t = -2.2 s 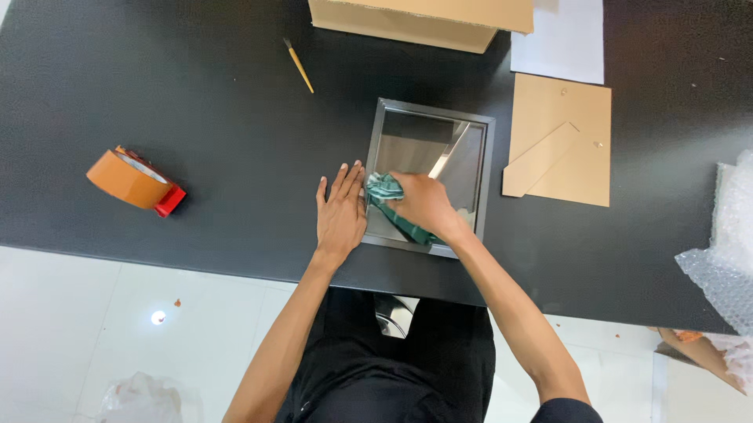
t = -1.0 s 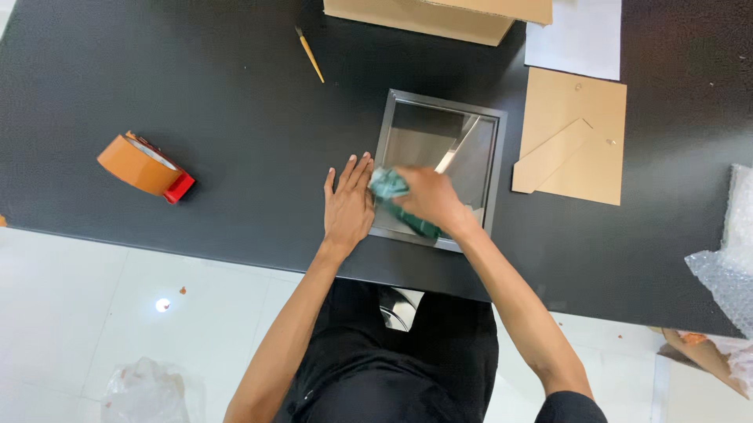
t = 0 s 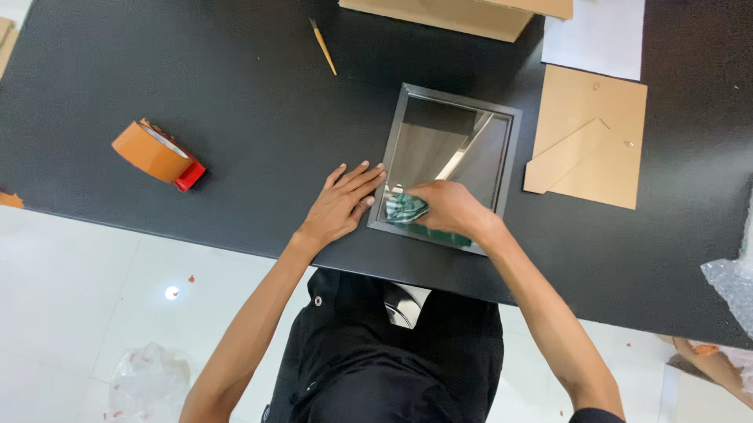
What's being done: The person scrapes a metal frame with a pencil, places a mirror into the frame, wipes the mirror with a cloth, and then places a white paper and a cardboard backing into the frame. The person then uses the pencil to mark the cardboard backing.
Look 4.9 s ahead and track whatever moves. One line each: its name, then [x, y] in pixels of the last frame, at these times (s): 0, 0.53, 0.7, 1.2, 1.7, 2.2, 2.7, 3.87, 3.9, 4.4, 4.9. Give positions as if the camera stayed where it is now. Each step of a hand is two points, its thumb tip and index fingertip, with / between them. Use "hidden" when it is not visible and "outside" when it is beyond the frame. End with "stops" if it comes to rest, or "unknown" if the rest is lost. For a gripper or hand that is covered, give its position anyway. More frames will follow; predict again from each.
green checked cloth: [407, 210] [378, 220] [390, 198] [433, 212] [441, 220] [407, 217] [432, 112] [415, 165] [417, 155] [422, 104] [418, 105]
left hand: [374, 199]/[387, 177] [375, 200]/[385, 183] [371, 200]/[385, 182] [375, 199]/[385, 179] [379, 202]/[386, 178] [382, 199]/[388, 179] [382, 197]/[388, 178] [383, 194]/[390, 175] [383, 193]/[390, 175] [376, 183]/[384, 172] [400, 111]/[411, 90]
right hand: [415, 225]/[397, 200] [398, 223]/[383, 201] [405, 217]/[391, 194] [436, 223]/[427, 207] [448, 230]/[435, 208] [420, 230]/[403, 208] [442, 131]/[439, 105] [424, 174]/[417, 146] [425, 169]/[419, 141] [430, 123]/[435, 93] [430, 121]/[428, 93]

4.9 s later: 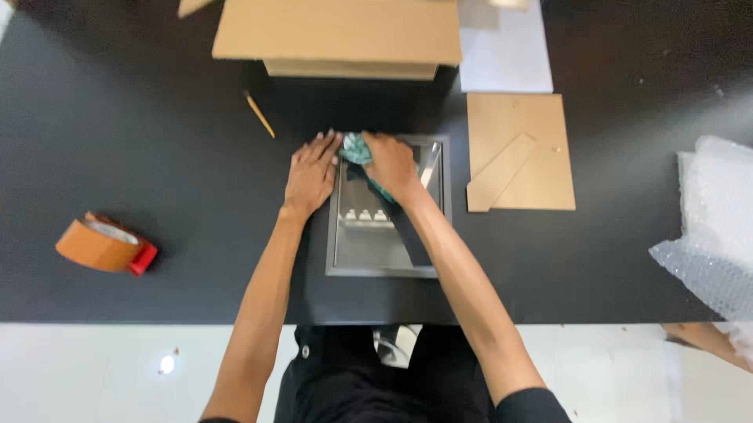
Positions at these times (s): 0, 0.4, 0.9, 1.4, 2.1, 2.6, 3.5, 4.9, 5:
green checked cloth: [356, 149] [419, 139] [358, 145] [394, 141] [428, 179] [430, 184] [438, 252] [374, 249] [374, 248]
right hand: [370, 162]/[364, 136] [431, 152]/[429, 138] [374, 158]/[368, 135] [411, 155]/[406, 131] [444, 194]/[439, 176] [452, 201]/[443, 183] [463, 262]/[455, 252] [383, 252]/[367, 237] [384, 255]/[367, 231]

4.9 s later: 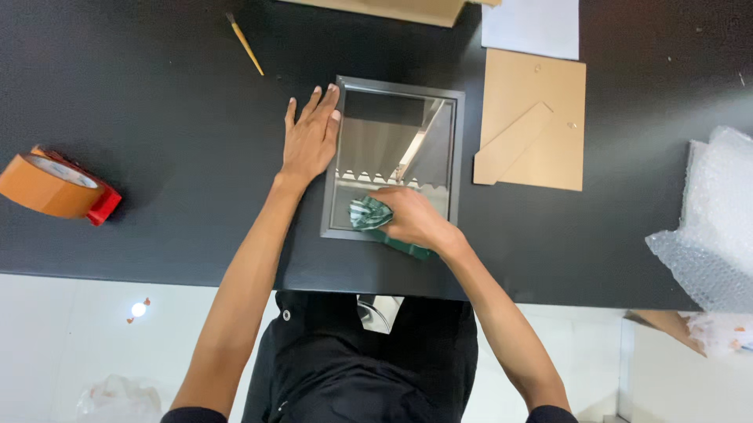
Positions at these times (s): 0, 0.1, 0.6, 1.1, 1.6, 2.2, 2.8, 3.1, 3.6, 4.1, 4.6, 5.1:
green checked cloth: [373, 216] [373, 216] [377, 233] [400, 206] [393, 211] [422, 157] [436, 136] [414, 124] [407, 121] [386, 119] [369, 114] [359, 120]
right hand: [383, 221]/[366, 203] [383, 224]/[366, 197] [394, 240]/[372, 214] [405, 215]/[393, 191] [412, 215]/[391, 186] [425, 169]/[424, 145] [438, 151]/[442, 123] [422, 141]/[424, 108] [417, 135]/[420, 102] [390, 132]/[394, 108] [375, 128]/[372, 99] [361, 133]/[359, 104]

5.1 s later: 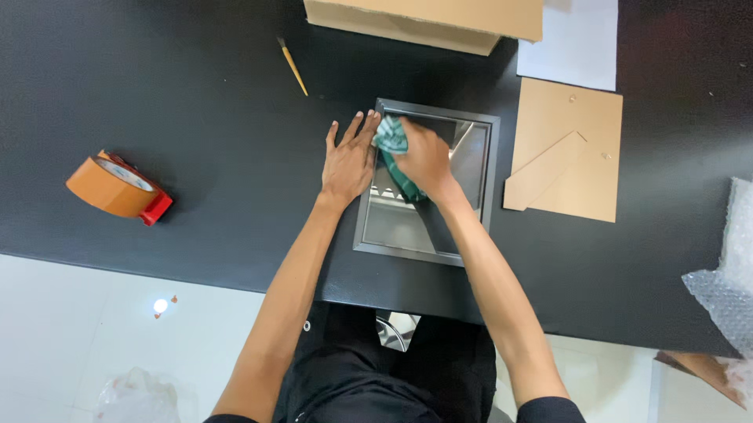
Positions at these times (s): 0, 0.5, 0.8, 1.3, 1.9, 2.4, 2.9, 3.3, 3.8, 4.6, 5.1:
green checked cloth: [392, 141] [444, 123] [488, 129] [449, 202] [371, 183] [379, 109] [384, 53] stops
white paper sheet: [571, 42] [571, 42] [571, 42] [571, 42] [571, 42] [571, 42] [571, 42] [571, 42] [571, 42] [593, 16] [584, 63]
left hand: [370, 144]/[379, 114] [373, 137]/[378, 114] [373, 139]/[379, 113] [367, 137]/[373, 115] [362, 187]/[344, 153] [331, 179]/[331, 168] [354, 184]/[356, 179] [361, 180]/[361, 177] [363, 173]/[364, 170] [335, 162]/[346, 173] [357, 165]/[364, 162]
right hand: [395, 155]/[394, 128] [451, 135]/[457, 108] [493, 139]/[505, 114] [436, 195]/[449, 173] [384, 187]/[393, 159] [402, 134]/[415, 94] [487, 121]/[486, 117] [513, 79]/[533, 63] [520, 79]/[524, 69] [527, 80]/[529, 62] [513, 101]/[515, 97]

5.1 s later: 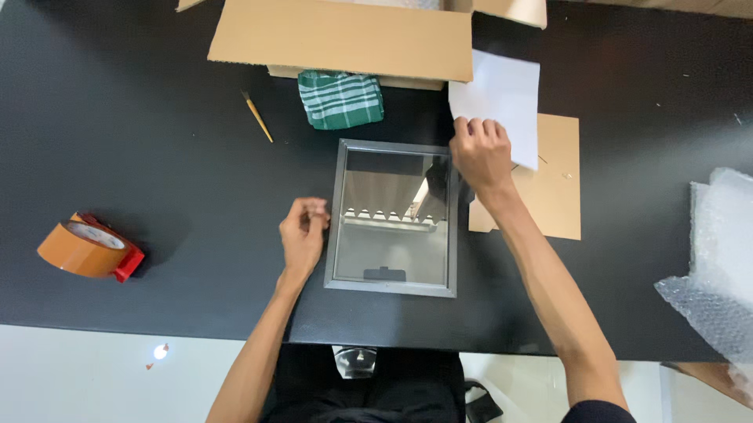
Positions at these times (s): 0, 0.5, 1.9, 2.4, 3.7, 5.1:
white paper sheet: [497, 108] [433, 193] [395, 229] stops
left hand: [319, 208]/[326, 205] [399, 194]/[396, 192] [339, 234]/[335, 228] [341, 221]/[341, 217] [370, 255]/[376, 243] [377, 240]/[382, 221]
right hand: [464, 134]/[465, 130] [399, 249]/[399, 245] [448, 242]/[454, 226] [447, 237]/[452, 226] [430, 249]/[436, 238] [390, 253]/[396, 221]

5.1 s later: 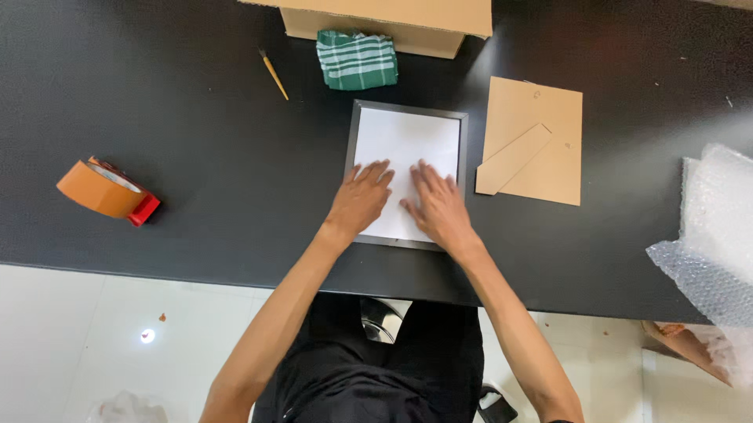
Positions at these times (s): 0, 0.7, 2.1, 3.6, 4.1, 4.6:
white paper sheet: [405, 175] [404, 171] [403, 235] [403, 235] [403, 235] hidden
cardboard frame backing with stand: [533, 141] [533, 141] [549, 148] [417, 164] [412, 169] [410, 170]
left hand: [390, 191]/[395, 173] [379, 160]/[385, 141] [513, 146]/[501, 132] [357, 154]/[362, 149] [353, 156]/[359, 158] [351, 158]/[356, 159]
right hand: [402, 202]/[409, 171] [432, 154]/[443, 130] [587, 173]/[586, 175] [459, 182]/[465, 183] [455, 188]/[460, 190] [453, 193]/[461, 196]

